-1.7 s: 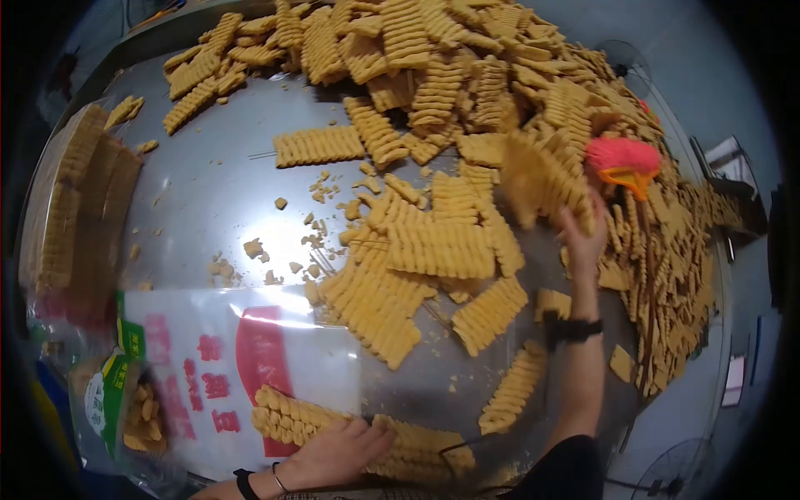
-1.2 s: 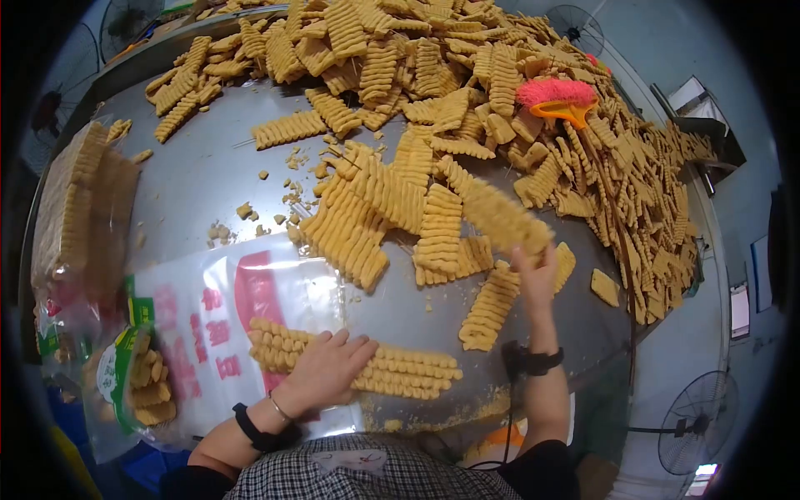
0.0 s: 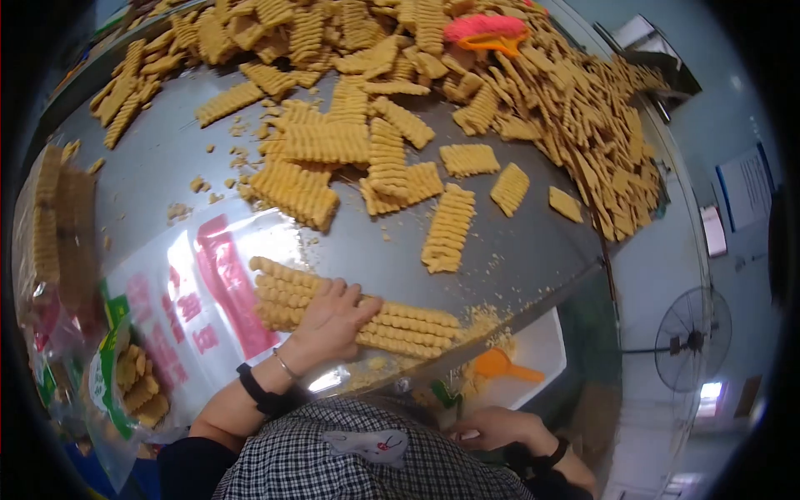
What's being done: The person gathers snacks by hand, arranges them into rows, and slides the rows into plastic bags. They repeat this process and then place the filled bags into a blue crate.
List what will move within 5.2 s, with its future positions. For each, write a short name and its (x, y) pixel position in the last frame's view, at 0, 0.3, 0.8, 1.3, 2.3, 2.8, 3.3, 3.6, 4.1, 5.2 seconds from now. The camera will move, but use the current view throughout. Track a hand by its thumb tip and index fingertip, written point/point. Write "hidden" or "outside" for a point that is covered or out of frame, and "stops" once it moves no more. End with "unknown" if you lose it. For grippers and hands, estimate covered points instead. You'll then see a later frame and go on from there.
stacked row of ridged yellow snacks: (354, 312) (354, 312) (354, 312) (354, 312) (354, 312) (367, 298) (367, 293) (359, 236) (231, 319) (195, 270)
clear snack bag with green label: (125, 381) (125, 381) (125, 381) (125, 381) (125, 381) (125, 381) (125, 381) (125, 381) (119, 405) (180, 258)
ridged yellow snack skewer: (509, 189) (509, 189) (512, 194) (488, 227) (345, 135) hidden hidden hidden hidden hidden
left hand: (355, 335)/(380, 304) (358, 336)/(381, 302) (355, 333)/(378, 298) (359, 339)/(381, 301) (359, 344)/(368, 293) (374, 334)/(373, 274) (363, 321)/(367, 259) (222, 383)/(191, 376) (95, 445)/(91, 441) (283, 400)/(270, 391)
right hand: (460, 449)/(442, 438) (502, 342)/(497, 333) (511, 207)/(504, 179) (488, 224)/(494, 216) (367, 161)/(352, 142) (351, 257)/(349, 253) (382, 326)/(365, 282) (375, 310)/(372, 226) (285, 400)/(221, 297) (248, 342)/(226, 309)

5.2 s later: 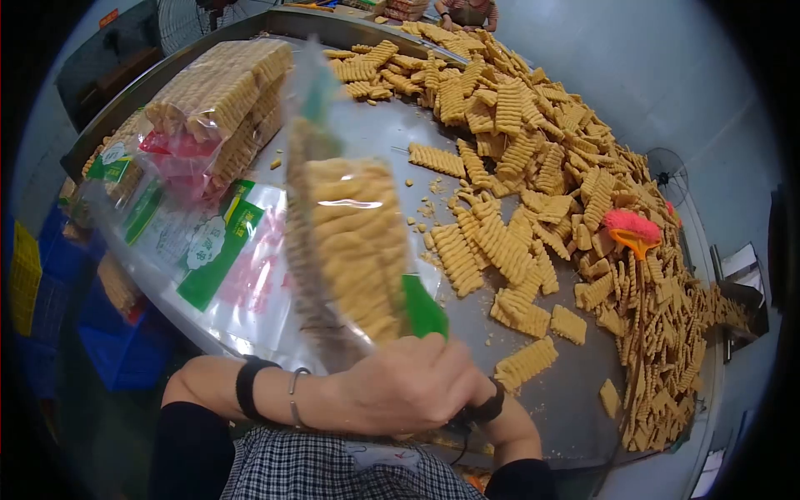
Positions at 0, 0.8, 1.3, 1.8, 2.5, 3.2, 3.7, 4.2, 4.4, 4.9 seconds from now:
stacked row of ridged yellow snacks: (360, 256) (478, 296) (459, 301) (406, 301) (418, 285) hidden hidden hidden hidden hidden
clear snack bag with green label: (350, 237) (470, 284) (454, 292) (411, 299) (436, 299) (424, 326) stops
left hand: (440, 383)/(447, 370) (492, 428)/(494, 417) (478, 445)/(477, 434) (470, 449)/(473, 438) (477, 442)/(491, 437) (468, 284)/(481, 263) (457, 281)/(467, 261) (458, 281)/(468, 267) (457, 280)/(468, 265) (454, 285)/(465, 272)
right hand: (381, 336)/(377, 302) (470, 366)/(477, 341) (467, 365)/(479, 337) (419, 350)/(456, 305) (393, 319)/(440, 266) (394, 353)/(423, 310) (461, 368)/(469, 355) (462, 365)/(470, 351) (472, 365)/(479, 352) (478, 362)/(489, 349)

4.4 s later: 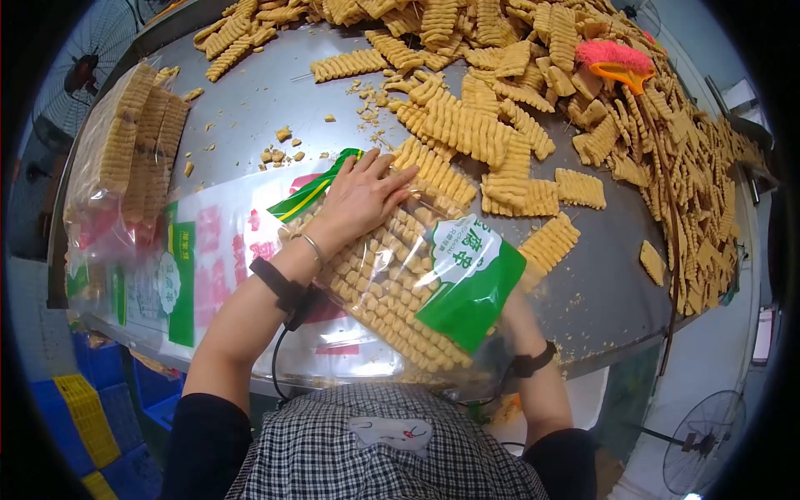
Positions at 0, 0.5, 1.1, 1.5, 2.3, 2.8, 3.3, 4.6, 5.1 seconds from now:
clear snack bag with green label: (402, 262) (402, 262) (399, 261) (396, 257) (403, 260) (395, 256) (392, 261) (307, 223) (291, 202)
left hand: (405, 193)/(413, 168) (402, 201)/(412, 178) (402, 201)/(412, 173) (403, 199)/(414, 174) (445, 238)/(444, 198) (487, 301)/(495, 256) (351, 247)/(338, 200) (291, 336)/(244, 267) (256, 316)/(253, 312)
right hand: (468, 287)/(473, 266) (475, 280)/(483, 260) (481, 274)/(488, 267) (474, 281)/(482, 263) (508, 292)/(520, 268) (492, 280)/(498, 255) (568, 287)/(593, 275) (362, 336)/(358, 322) (304, 300)/(298, 290)

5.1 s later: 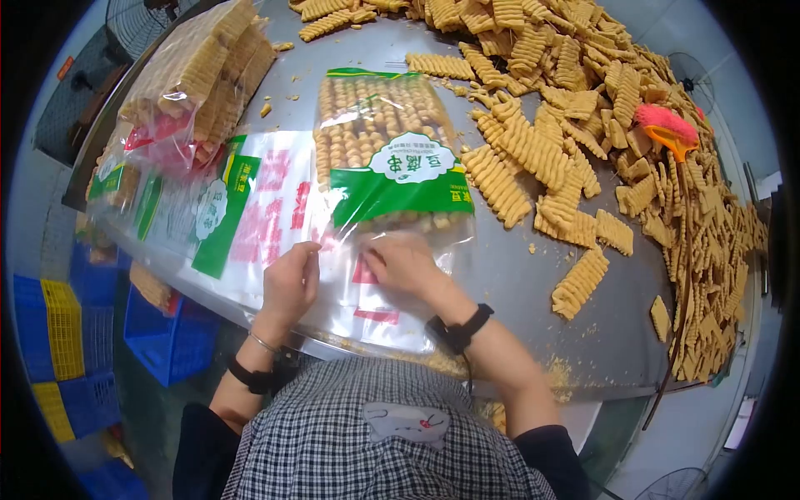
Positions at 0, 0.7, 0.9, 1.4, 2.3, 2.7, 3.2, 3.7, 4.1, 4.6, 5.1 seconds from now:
clear snack bag with green label: (390, 160) (386, 154) (387, 150) (388, 149) (133, 71) (45, 137) (110, 150) (93, 145) (95, 146) stops
left hand: (314, 258)/(315, 252) (305, 244)/(288, 223) (358, 242)/(357, 203) (337, 218)/(345, 201) (109, 156)/(112, 137) (51, 177)/(53, 169) (86, 198)/(83, 195) (111, 186)/(103, 152) (108, 168)/(99, 142) (296, 121)/(323, 69) (537, 121)/(497, 111)
right hand: (367, 255)/(363, 245) (447, 200)/(462, 182) (434, 195)/(440, 190) (428, 221)/(426, 214) (169, 162)/(193, 151) (64, 168)/(67, 161) (125, 222)/(126, 218) (218, 309)/(218, 297) (336, 458)/(340, 454) (513, 328)/(514, 315) (543, 179)/(569, 176)

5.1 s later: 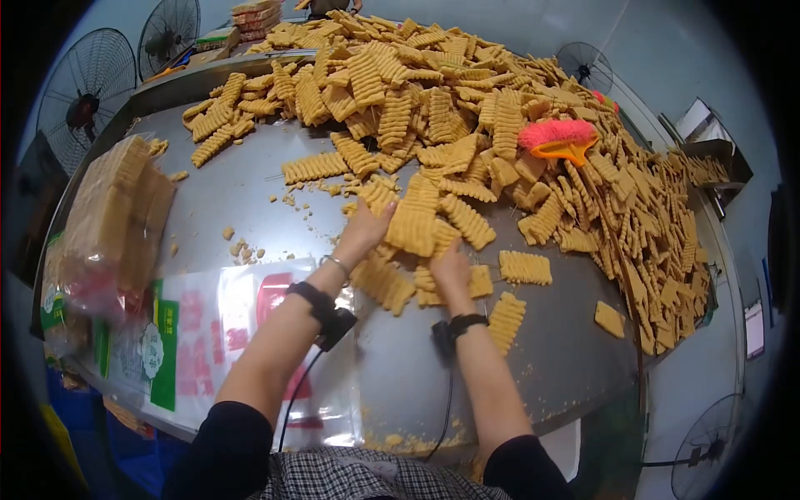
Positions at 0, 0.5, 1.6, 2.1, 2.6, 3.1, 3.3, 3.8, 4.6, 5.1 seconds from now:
stacked row of ridged yellow snacks: hidden hidden (331, 374) (341, 356) (379, 397) (380, 390) (387, 397) (401, 392) (389, 365) (389, 380)
ridged yellow snack skewer: (504, 322) (504, 322) (504, 322) (504, 322) (504, 322) (542, 330) (479, 320) hidden hidden hidden
ridged yellow snack skewer: hidden hidden (361, 277) (423, 271) (454, 337) hidden hidden hidden hidden hidden
ridged yellow snack skewer: hidden hidden (418, 201) (418, 201) (418, 201) (418, 201) (418, 201) (418, 201) (418, 201) (405, 216)
left hand: (397, 208)/(363, 206) (384, 226)/(374, 207) (341, 384)/(345, 372) (346, 369)/(344, 361) (374, 402)/(394, 384) (373, 393)/(380, 387) (385, 402)/(397, 392) (405, 404)/(414, 394) (387, 380)/(403, 359) (396, 390)/(405, 374)
right hand: (430, 253)/(457, 238) (467, 253)/(487, 230) (347, 350)/(351, 332) (444, 284)/(437, 250) (468, 372)/(460, 362) (550, 325)/(548, 307) (492, 334)/(494, 316) (479, 261)/(505, 248) (449, 203)/(447, 202) (396, 223)/(415, 217)

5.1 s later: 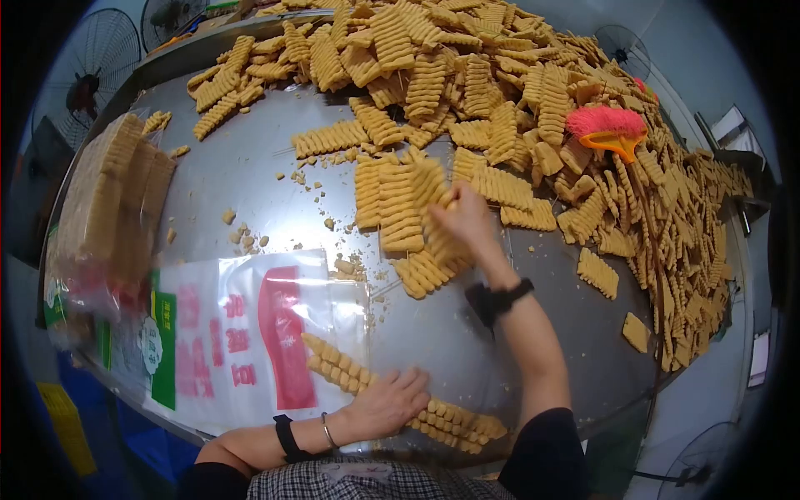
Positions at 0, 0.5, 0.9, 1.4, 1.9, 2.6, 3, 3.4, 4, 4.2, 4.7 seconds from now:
stacked row of ridged yellow snacks: (402, 400) (392, 399) (374, 386) (384, 388) (391, 391) (391, 406) (405, 394) (412, 393) (406, 410) (407, 408) (412, 402)
ridged yellow snack skewer: (598, 272) (598, 272) (598, 272) (598, 272) (598, 272) (598, 272) (598, 272) (598, 272) (613, 297) (554, 272) hidden
ridged yellow snack skewer: (428, 269) (437, 266) (445, 390) hidden hidden hidden hidden hidden hidden hidden hidden
ridged yellow snack skewer: (400, 207) (400, 207) (400, 207) (400, 207) (400, 207) (414, 241) (455, 342) hidden hidden hidden hidden
ridged yellow snack skewer: (528, 215) (528, 215) (528, 215) (530, 222) (480, 222) hidden hidden hidden hidden hidden hidden
ridged yellow snack skewer: (502, 186) (502, 186) (502, 186) (502, 186) (502, 186) (502, 186) (502, 186) (530, 271) (503, 262) stops
left hand: (410, 411)/(421, 394) (397, 417)/(413, 400) (376, 404)/(405, 367) (377, 415)/(408, 381) (385, 412)/(416, 384) (389, 428)/(416, 405) (400, 407)/(432, 361) (406, 414)/(433, 370) (403, 437)/(438, 395) (408, 437)/(442, 395) (419, 413)/(449, 367)
right hand: (424, 214)/(447, 207) (466, 265)/(452, 242) (455, 395)/(432, 370) (516, 229)/(529, 225) (489, 275)/(503, 258) (431, 224)/(423, 216) (464, 364)/(470, 352) (544, 277)/(539, 270) (599, 309)/(612, 313) (561, 304)/(565, 295) (434, 414)/(433, 364)

